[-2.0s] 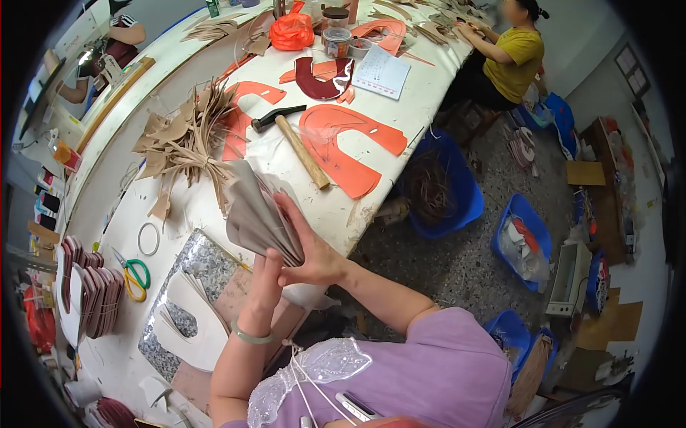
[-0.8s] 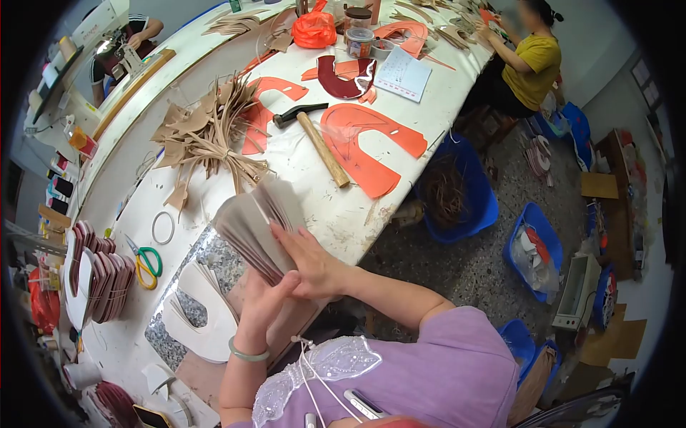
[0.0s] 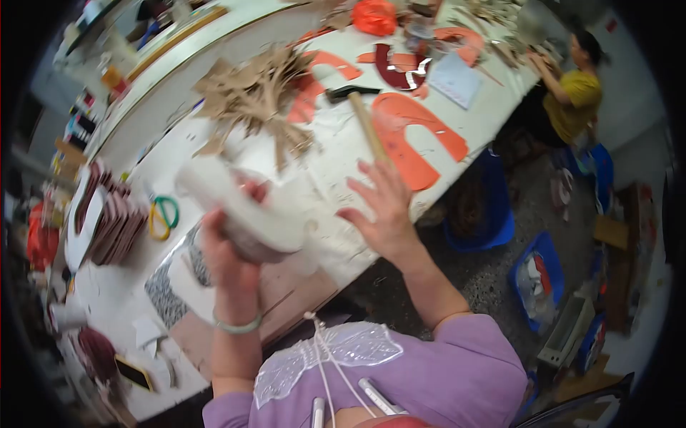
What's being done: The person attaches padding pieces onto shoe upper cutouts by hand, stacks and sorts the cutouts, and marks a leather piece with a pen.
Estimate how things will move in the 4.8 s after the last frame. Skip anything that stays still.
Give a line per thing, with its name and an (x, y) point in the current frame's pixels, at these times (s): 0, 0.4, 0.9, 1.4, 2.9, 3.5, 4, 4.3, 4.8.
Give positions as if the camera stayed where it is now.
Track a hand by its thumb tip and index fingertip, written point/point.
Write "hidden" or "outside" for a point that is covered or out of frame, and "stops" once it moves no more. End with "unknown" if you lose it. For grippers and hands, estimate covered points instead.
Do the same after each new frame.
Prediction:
stack of maroon U-shaped shoe uppers with white backing: (244, 212) (258, 203) (260, 201) (259, 201) (272, 207) (279, 211) (353, 189) (265, 267) (175, 283)
left hand: (218, 208)/(242, 178) (257, 217)/(269, 199) (257, 210)/(269, 196) (252, 205)/(272, 196) (253, 207)/(269, 198) (270, 226)/(277, 218) (170, 220)/(194, 196) (204, 263)/(248, 220) (170, 331)/(174, 315)
right hand: (342, 214)/(350, 187) (290, 242)/(283, 199) (302, 225)/(300, 192) (303, 226)/(295, 190) (291, 271)/(290, 197) (308, 255)/(301, 191) (381, 197)/(366, 164) (266, 294)/(248, 232) (195, 317)/(158, 279)

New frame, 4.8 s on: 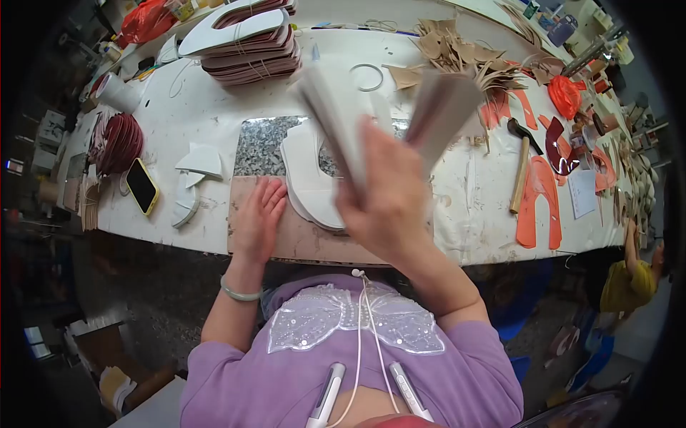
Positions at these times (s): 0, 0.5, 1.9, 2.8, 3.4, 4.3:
stack of maroon U-shaped shoe uppers with white backing: (370, 144) (342, 149) (356, 164) (343, 181) (355, 176) (278, 157)
smaller stack of white-backed U-shaped shoe uppers: (311, 182) (311, 182) (311, 182) (311, 182) (311, 182) (263, 157)
left hand: (253, 179)/(265, 169) (313, 153)/(331, 137) (366, 223)/(360, 166) (347, 243)/(357, 180) (353, 172)/(347, 148) (262, 133)/(313, 128)
right hand: (341, 189)/(365, 125) (335, 201)/(345, 138) (432, 172)/(434, 163) (352, 152)/(345, 140) (445, 181)/(445, 184) (285, 230)/(316, 157)

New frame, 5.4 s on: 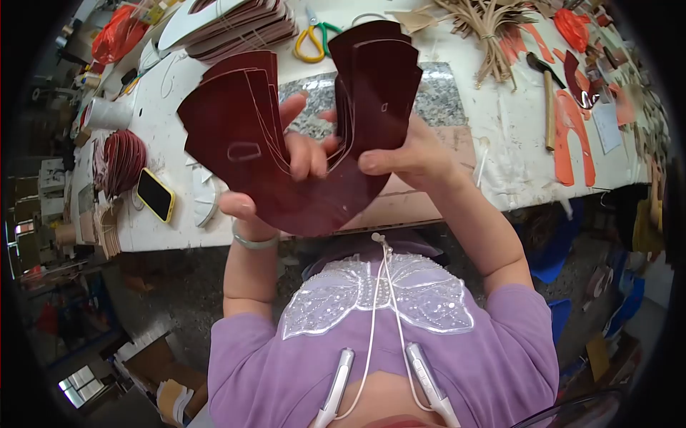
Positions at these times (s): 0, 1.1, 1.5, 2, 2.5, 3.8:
stack of maroon U-shaped shoe uppers with white backing: (311, 177) (358, 126) (317, 156) (318, 152) (322, 154) (335, 140)
smaller stack of white-backed U-shaped shoe uppers: (311, 177) (347, 131) (315, 163) (317, 161) (320, 163) (326, 147)
thin silver marking pen: (481, 168) (481, 168) (481, 168) (481, 168) (481, 168) (491, 118)
left hand: (255, 204)/(295, 109) (311, 144)/(302, 108) (289, 172)/(280, 151) (291, 173)/(281, 152) (290, 174)/(279, 153) (306, 153)/(299, 137)
right hand: (362, 168)/(335, 110) (395, 126)/(388, 111) (363, 71)/(370, 69) (333, 79)/(344, 75) (398, 48)/(413, 61) (487, 117)/(487, 120)

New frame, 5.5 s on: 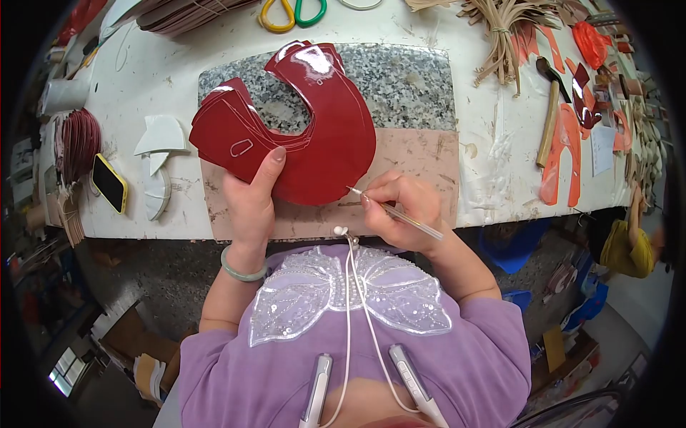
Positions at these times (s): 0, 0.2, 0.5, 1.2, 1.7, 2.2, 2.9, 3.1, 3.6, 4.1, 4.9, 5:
stack of maroon U-shaped shoe uppers with white backing: (305, 144) (305, 144) (305, 144) (279, 151) (215, 145) (254, 131) (285, 157) (274, 172) (214, 148) (212, 114) (107, 120) (61, 144)
smaller stack of white-backed U-shaped shoe uppers: (305, 144) (305, 144) (305, 144) (279, 151) (215, 145) (254, 131) (285, 157) (274, 172) (214, 148) (212, 114) (107, 120) (61, 144)
thin silver marking pen: (397, 214) (397, 215) (399, 218) (506, 119) hidden hidden hidden hidden hidden hidden hidden hidden
thin pale elastic band: hidden hidden hidden hidden hidden outside (204, 111) (212, 88) outside (88, 197) hidden hidden

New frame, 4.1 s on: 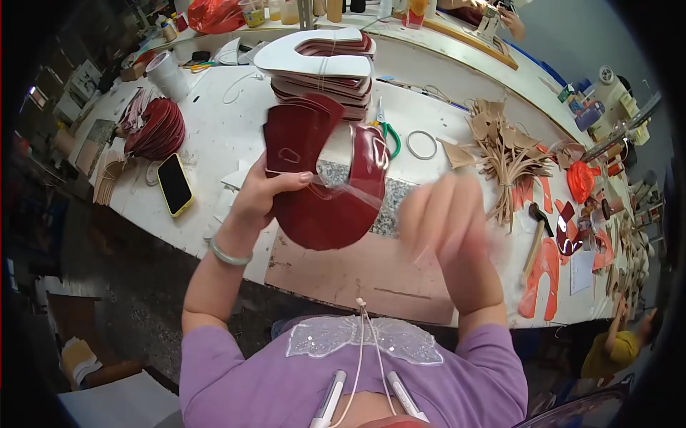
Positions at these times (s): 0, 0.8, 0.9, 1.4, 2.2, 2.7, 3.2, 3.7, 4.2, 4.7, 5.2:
stack of maroon U-shaped shoe uppers with white backing: (325, 193) (228, 139) (169, 117) (160, 119) stops
smaller stack of white-backed U-shaped shoe uppers: (325, 193) (228, 139) (169, 117) (160, 119) stops
tied bundle of tan leather strap pieces: (504, 152) (504, 152) (504, 152) (504, 152) (529, 159) (488, 180) (492, 199) stops
left hand: (313, 195)/(312, 149) (195, 131)/(197, 123) (147, 114)/(154, 109) (139, 105)/(128, 119) (294, 207)/(298, 187) (343, 275)/(346, 262) (350, 285)/(357, 267) (349, 283)/(357, 264) (435, 317)/(456, 318) (451, 342)/(457, 338) (463, 236)/(473, 233)
right hand: (459, 271)/(415, 240) (366, 241)/(356, 235) (394, 244)/(389, 237) (502, 214)/(503, 210) (561, 145)/(561, 134) (540, 198)/(553, 175) (463, 300)/(480, 290) (530, 263)/(532, 258) (473, 371)/(480, 368) (418, 382)/(423, 378) (417, 384)/(422, 380)

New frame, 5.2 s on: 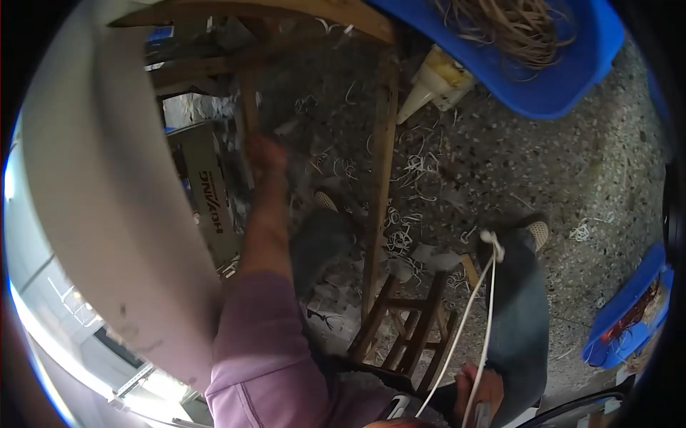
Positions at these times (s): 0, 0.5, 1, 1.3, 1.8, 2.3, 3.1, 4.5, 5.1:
translucent off-white cutting board: hidden (241, 127) (257, 172) (322, 221) outside outside outside outside outside
left hand: (277, 142)/(263, 130) (254, 142)/(247, 142) (242, 174)/(248, 179) (292, 196)/(288, 194) outside outside outside/(262, 424) (254, 413)/(239, 402) unknown
right hand: (463, 380)/(468, 363) (447, 360)/(450, 345) (454, 403)/(462, 392) (455, 403)/(463, 392) (478, 380)/(512, 365) outside (233, 424)/(232, 412) outside/(145, 421) unknown

